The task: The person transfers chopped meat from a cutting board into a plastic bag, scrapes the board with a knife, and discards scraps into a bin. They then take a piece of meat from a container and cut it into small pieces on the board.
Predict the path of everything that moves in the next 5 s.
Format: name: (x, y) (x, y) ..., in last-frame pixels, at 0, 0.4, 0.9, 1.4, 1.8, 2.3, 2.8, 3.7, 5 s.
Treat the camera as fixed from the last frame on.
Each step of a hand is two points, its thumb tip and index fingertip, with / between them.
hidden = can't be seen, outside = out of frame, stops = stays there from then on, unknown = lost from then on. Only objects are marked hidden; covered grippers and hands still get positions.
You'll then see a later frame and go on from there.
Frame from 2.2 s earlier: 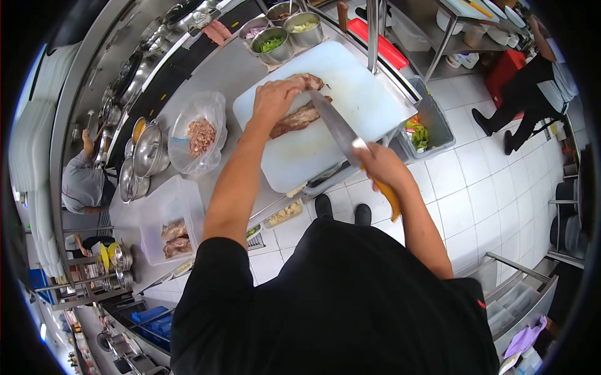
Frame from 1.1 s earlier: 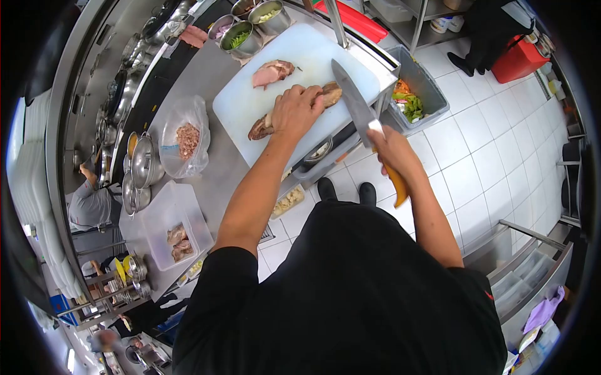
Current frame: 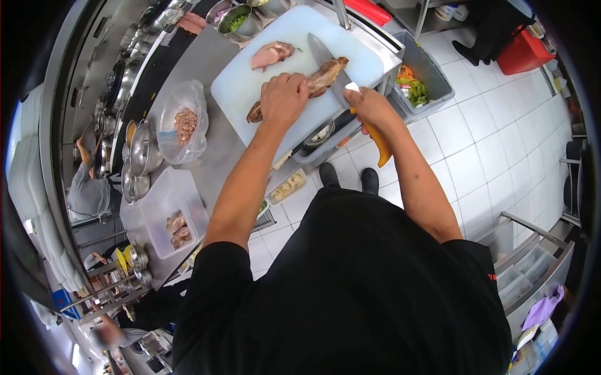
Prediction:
large knife with yellow handle: (349, 91) (363, 128) (355, 126) (352, 134) (391, 123) (330, 107) (365, 103) (351, 105) (343, 129)
long browned chunk of meat: (297, 90) (300, 93) (295, 90) (290, 92) (263, 107) (269, 103) (267, 99) (294, 82) (296, 85)
pink meat slice: hidden hidden hidden hidden (326, 85) (270, 50) (268, 56) stops
left hand: (303, 82)/(303, 79) (305, 83)/(302, 82) (303, 82)/(300, 81) (299, 79)/(295, 79) (298, 88)/(290, 80) (276, 63)/(278, 50) (273, 112)/(266, 95) (302, 82)/(301, 76) (292, 77)/(290, 77)
right hand: (347, 92)/(354, 105) (366, 131)/(372, 147) (357, 128)/(364, 140) (354, 139)/(365, 143) (399, 131)/(403, 144) (334, 110)/(345, 125) (369, 110)/(377, 122) (354, 110)/(362, 125) (349, 134)/(357, 143)

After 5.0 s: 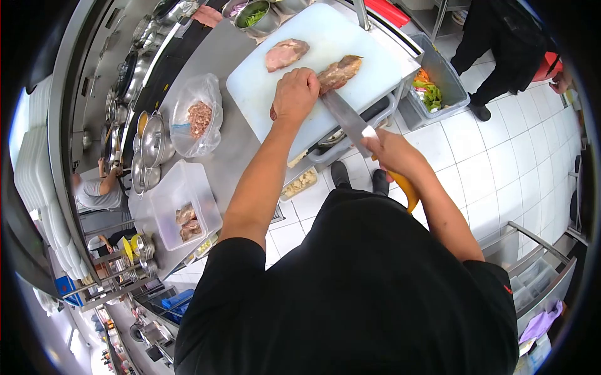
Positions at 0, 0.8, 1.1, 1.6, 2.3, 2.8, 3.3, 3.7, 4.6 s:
large knife with yellow handle: (361, 132) (390, 149) (389, 131) (331, 108) (375, 106) (390, 119) (386, 98) (377, 81) (364, 88)
long browned chunk of meat: (316, 85) (285, 95) (278, 104) (278, 104) (278, 104) (278, 104) (298, 92) (333, 78) (340, 73)
pink meat slice: hidden (336, 76) (340, 70) (282, 54) (322, 50) (283, 55) stops
left hand: (310, 76)/(309, 76) (289, 84)/(284, 84) (348, 86)/(343, 75) (277, 69)/(276, 61) (326, 65)/(321, 56) (272, 56)/(270, 45) (305, 107)/(296, 84) (337, 85)/(334, 73) (336, 73)/(334, 72)
right hand: (366, 138)/(373, 147) (398, 158)/(404, 165) (393, 138)/(398, 150) (335, 109)/(350, 122) (381, 111)/(391, 124) (395, 125)/(402, 140) (390, 104)/(400, 115) (380, 82)/(386, 96) (366, 92)/(373, 105)

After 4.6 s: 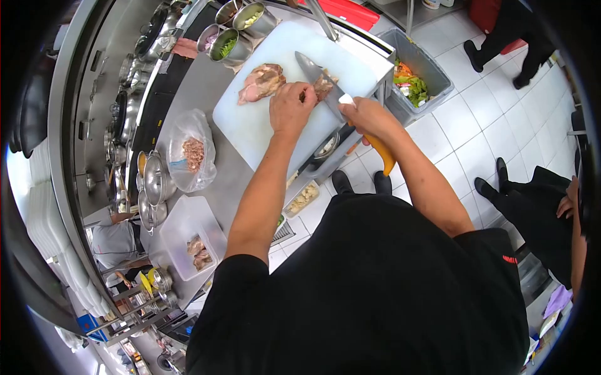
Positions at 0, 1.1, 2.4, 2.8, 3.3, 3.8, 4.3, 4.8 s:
large knife with yellow handle: (339, 101) (340, 106) (356, 144) (339, 133) (340, 141) (403, 127) (320, 128) (379, 126)
long browned chunk of meat: (312, 93) (308, 98) (305, 105) (302, 106) (310, 107) (240, 165) (240, 165) (240, 143)
pink meat slice: hidden hidden hidden hidden hidden (309, 87) (261, 80) (259, 87)
left hand: (310, 91)/(308, 90) (309, 90)/(306, 91) (298, 87)/(295, 92) (291, 85)/(288, 90) (280, 96)/(278, 100) (293, 110)/(288, 96) (266, 91)/(263, 77) (276, 128)/(264, 119)
right hand: (342, 106)/(352, 116) (346, 111)/(356, 123) (362, 150)/(372, 153) (348, 142)/(358, 144) (350, 157)/(357, 149) (403, 133)/(412, 141) (323, 131)/(341, 139) (382, 133)/(393, 145)

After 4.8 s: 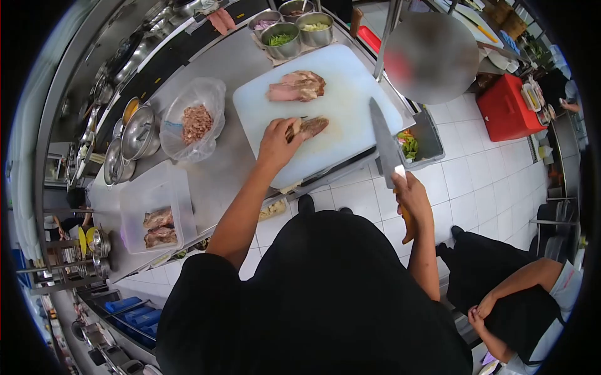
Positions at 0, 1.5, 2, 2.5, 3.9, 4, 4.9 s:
large knife with yellow handle: (393, 167) (382, 153) (369, 138) (368, 153) (354, 152) (358, 163) (368, 161)
long browned chunk of meat: (302, 130) (366, 130) (370, 131) (368, 130) (352, 123) (351, 127) (302, 144)
left hand: (302, 133)/(293, 120) (342, 120)/(338, 117) (342, 121)/(340, 119) (341, 120)/(338, 118) (331, 110)/(327, 110) (331, 110)/(326, 111) (336, 114)/(337, 107)
right hand: (395, 174)/(397, 186) (387, 160)/(387, 172) (372, 141)/(374, 156) (371, 158)/(372, 169) (360, 162)/(363, 167) (363, 176)/(366, 180) (372, 166)/(374, 178)

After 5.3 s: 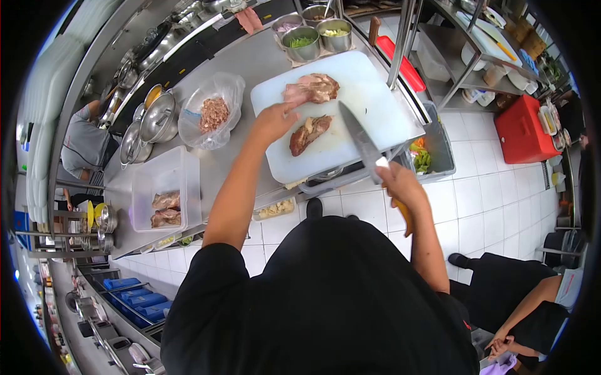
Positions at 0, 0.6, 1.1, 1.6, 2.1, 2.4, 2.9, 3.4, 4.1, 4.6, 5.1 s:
large knife with yellow handle: (375, 160) (379, 137) (385, 173) (371, 149) (368, 151) (373, 175) (361, 152) (367, 163) (370, 181) (374, 173) (382, 167)
long browned chunk of meat: (310, 134) (357, 128) (360, 127) (363, 129) (365, 125) (369, 125) (363, 125) (359, 124) (334, 123) (310, 134) (310, 134)
pink meat slice: hidden hidden hidden hidden hidden hidden hidden hidden (354, 124) (347, 112) (309, 92)
left hand: (297, 117)/(292, 109) (346, 126)/(338, 121) (345, 116)/(341, 116) (345, 117)/(340, 117) (345, 114)/(341, 117) (343, 116)/(336, 120) (342, 114)/(340, 114) (344, 113)/(338, 119) (323, 111)/(318, 116) (351, 126)/(348, 110) (302, 135)/(296, 120)
right hand: (381, 167)/(384, 175) (382, 141)/(383, 154) (387, 179)/(388, 192) (373, 152)/(374, 165) (369, 158)/(371, 170) (369, 185)/(373, 196) (358, 164)/(364, 164) (371, 169)/(375, 178) (376, 190)/(382, 195) (377, 179)/(378, 190) (383, 175)/(387, 185)

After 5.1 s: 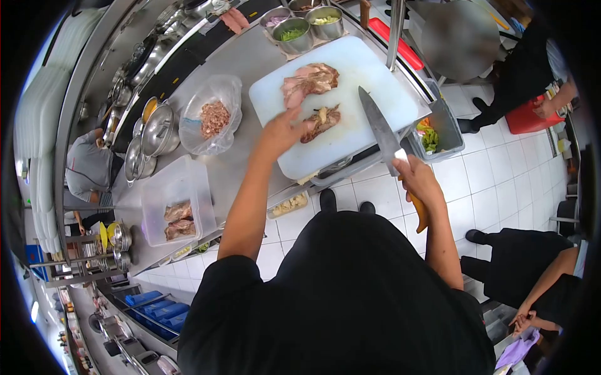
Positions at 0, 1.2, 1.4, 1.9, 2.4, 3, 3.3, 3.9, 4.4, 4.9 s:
large knife with yellow handle: (393, 152) (374, 130) (381, 151) (374, 150) (364, 141) (368, 145) (359, 133) (376, 157) (380, 144) (346, 126)
long browned chunk of meat: (320, 123) (358, 118) (359, 119) (357, 118) (351, 114) (349, 115) (345, 114) (343, 118) (338, 126) (327, 121)
left hand: (308, 128)/(299, 113) (343, 123)/(339, 116) (344, 121)/(338, 116) (341, 118)/(336, 113) (336, 125)/(331, 116) (336, 131)/(330, 115) (333, 130)/(329, 122) (333, 129)/(328, 121) (328, 136)/(323, 125) (326, 136)/(324, 129)
right hand: (396, 160)/(401, 169) (377, 137)/(380, 148) (386, 159)/(386, 167) (376, 156)/(380, 166) (366, 146)/(373, 152) (372, 152)/(378, 156) (363, 141)/(370, 143) (384, 166)/(391, 167) (384, 152)/(394, 159) (350, 131)/(360, 140)

